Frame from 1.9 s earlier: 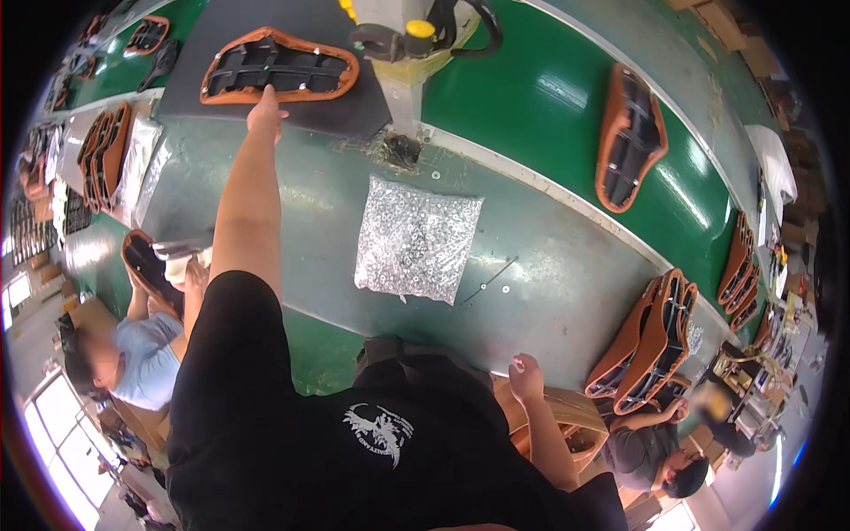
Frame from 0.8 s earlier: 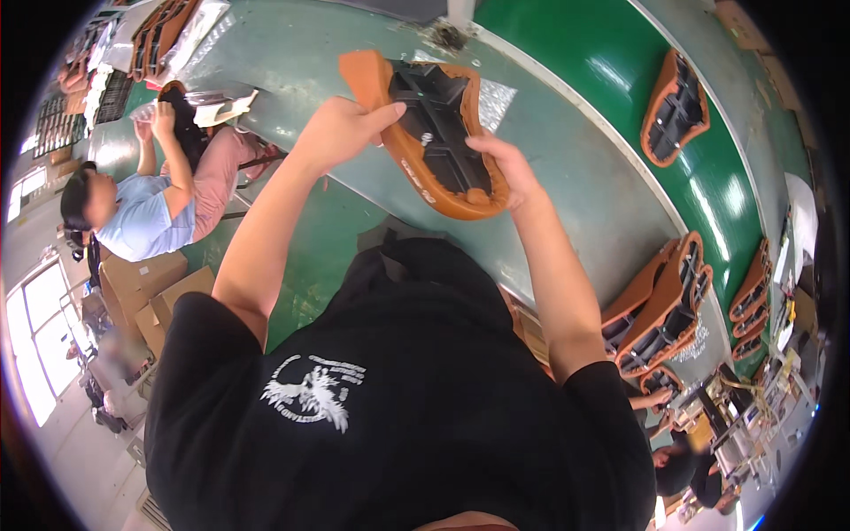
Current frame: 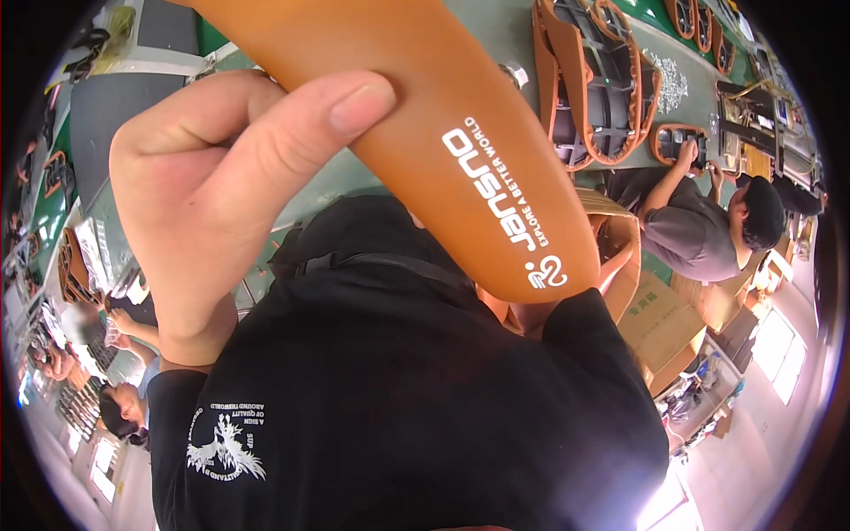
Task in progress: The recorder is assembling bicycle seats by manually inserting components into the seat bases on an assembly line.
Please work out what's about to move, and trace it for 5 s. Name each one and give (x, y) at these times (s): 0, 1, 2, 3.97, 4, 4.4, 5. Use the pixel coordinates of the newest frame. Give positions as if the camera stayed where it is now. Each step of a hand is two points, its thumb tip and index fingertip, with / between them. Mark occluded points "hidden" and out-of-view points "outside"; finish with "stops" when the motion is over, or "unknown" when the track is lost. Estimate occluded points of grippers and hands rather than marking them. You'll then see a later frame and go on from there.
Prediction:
brown bicycle seat with white logo: (412, 119) (327, 73) (237, 140) outside stops
brown bicycle seat with black base: hidden hidden hidden (615, 290) (615, 290) (611, 291) (642, 311)
left hand: (337, 102)/(319, 124) (281, 99)/(286, 147) (249, 114)/(275, 123) (446, 182)/(427, 198) (457, 187)/(435, 202) (488, 242)/(458, 244) (502, 234)/(480, 225)
right hand: (476, 141)/(380, 93) (411, 109)/outside (273, 216)/outside (556, 275)/(571, 274) (558, 280)/(576, 281) (596, 264)/(621, 267) (642, 335)/(660, 324)

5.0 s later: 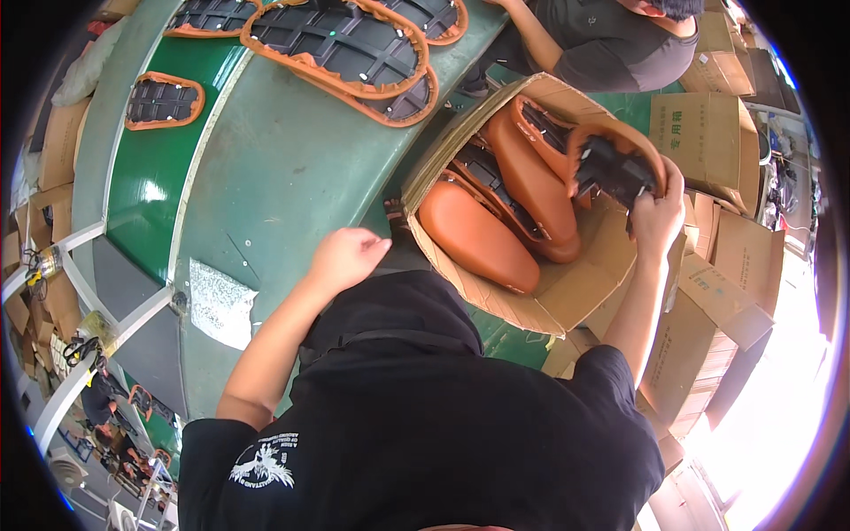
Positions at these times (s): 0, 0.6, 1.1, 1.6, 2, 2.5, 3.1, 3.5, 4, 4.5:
brown bicycle seat with black base: (615, 169) (278, 230) (287, 187) (284, 184) (263, 205) (224, 258) (197, 272) stops
brown bicycle seat with black base: (537, 173) (537, 173) (533, 154) (557, 174) (537, 187) (320, 233) (229, 181) stops
handful of small metal fasteners: hidden hidden hidden hidden hidden hidden (266, 304) (287, 295) (282, 290) (279, 286)
left hand: (388, 245)/(374, 250) (278, 270)/(281, 287) (266, 231)/(288, 239) (283, 227)/(298, 238) (271, 242)/(280, 251) (247, 274)/(255, 284) (246, 292)/(260, 287) (263, 286)/(273, 276) (262, 275)/(272, 266) (263, 276)/(274, 270)
right hand: (648, 191)/(658, 159) (225, 175)/(234, 166) (506, 153)/(505, 145) (578, 174)/(587, 165) (544, 193)/(559, 186) (309, 239)/(335, 225) (232, 272)/(232, 269) (278, 308)/(272, 302) (272, 299)/(268, 292) (226, 279)/(219, 269)

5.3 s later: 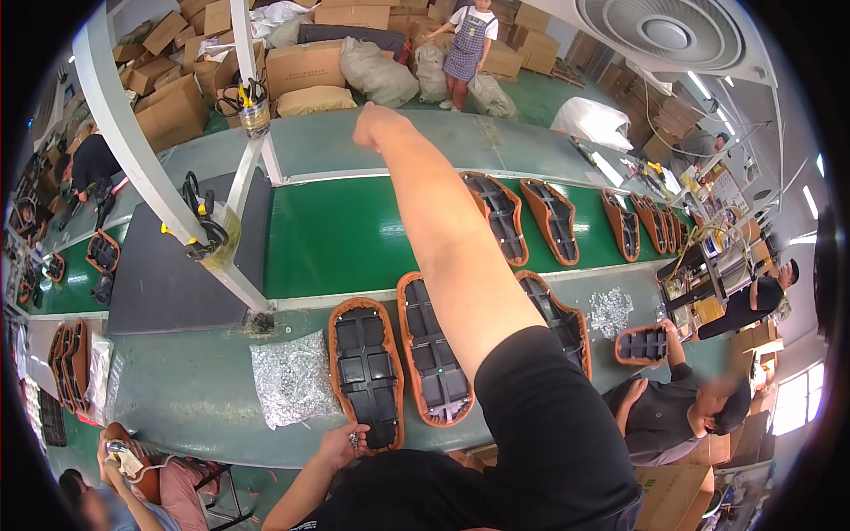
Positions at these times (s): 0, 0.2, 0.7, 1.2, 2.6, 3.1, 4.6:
handful of small metal fasteners: (355, 439) (355, 436) (360, 426) (366, 436) (372, 437) (369, 438) hidden
left hand: (352, 422)/(364, 430) (353, 418)/(366, 426) (353, 409)/(369, 416) (359, 412)/(374, 417) (371, 423)/(380, 427) (369, 421)/(381, 428) (361, 410)/(369, 411)
right hand: (370, 139)/(368, 136) (371, 135)/(372, 111) (369, 275)/(368, 255) (374, 444)/(371, 434) (385, 438)/(383, 432) (391, 432)/(388, 428) (348, 318)/(347, 319)

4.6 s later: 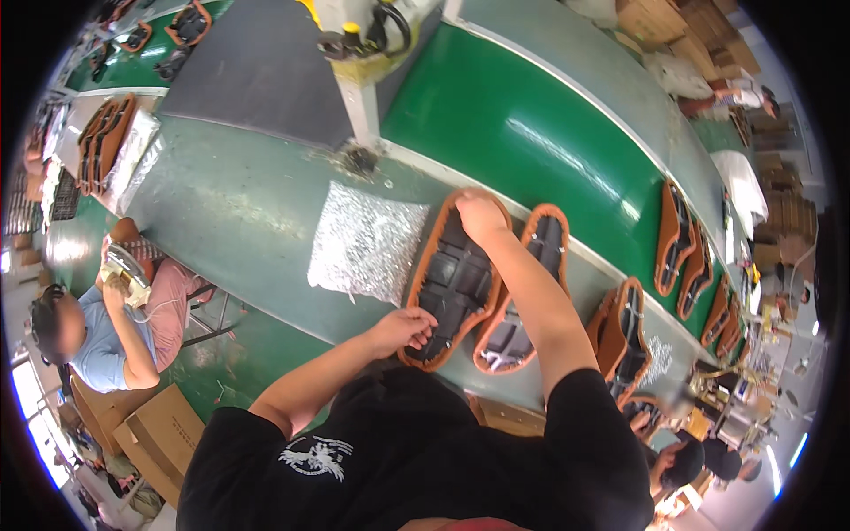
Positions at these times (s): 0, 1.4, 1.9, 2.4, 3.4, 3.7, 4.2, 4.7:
handful of small metal fasteners: hidden (412, 314) (429, 312) (442, 302) hidden hidden hidden hidden
left hand: (423, 321)/(429, 326) (418, 298)/(425, 302) (431, 291)/(442, 299) (443, 284)/(455, 287) (437, 324)/(443, 326) (433, 324)/(437, 326) (427, 321)/(433, 321) (425, 326)/(427, 330)
right hand: (460, 211)/(457, 209) (480, 229)/(478, 223) (440, 326)/(438, 320) (461, 302)/(456, 294) (503, 229)/(506, 228) (496, 220)/(501, 231) (494, 254)/(497, 244) (433, 342)/(433, 333)

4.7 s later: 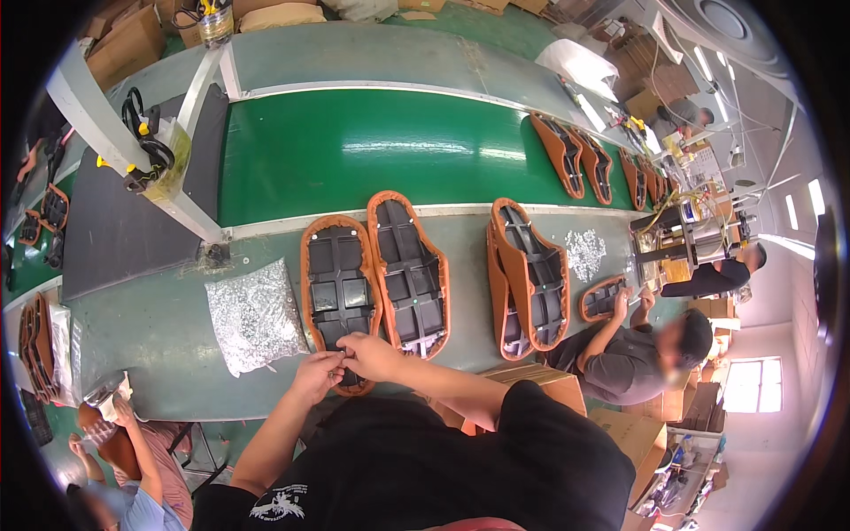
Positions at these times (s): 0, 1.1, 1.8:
left hand: (336, 354)/(341, 356) (334, 383)/(338, 381) (333, 378)/(337, 377)
right hand: (346, 362)/(342, 354) (370, 359)/(370, 357) (374, 364)/(372, 361)

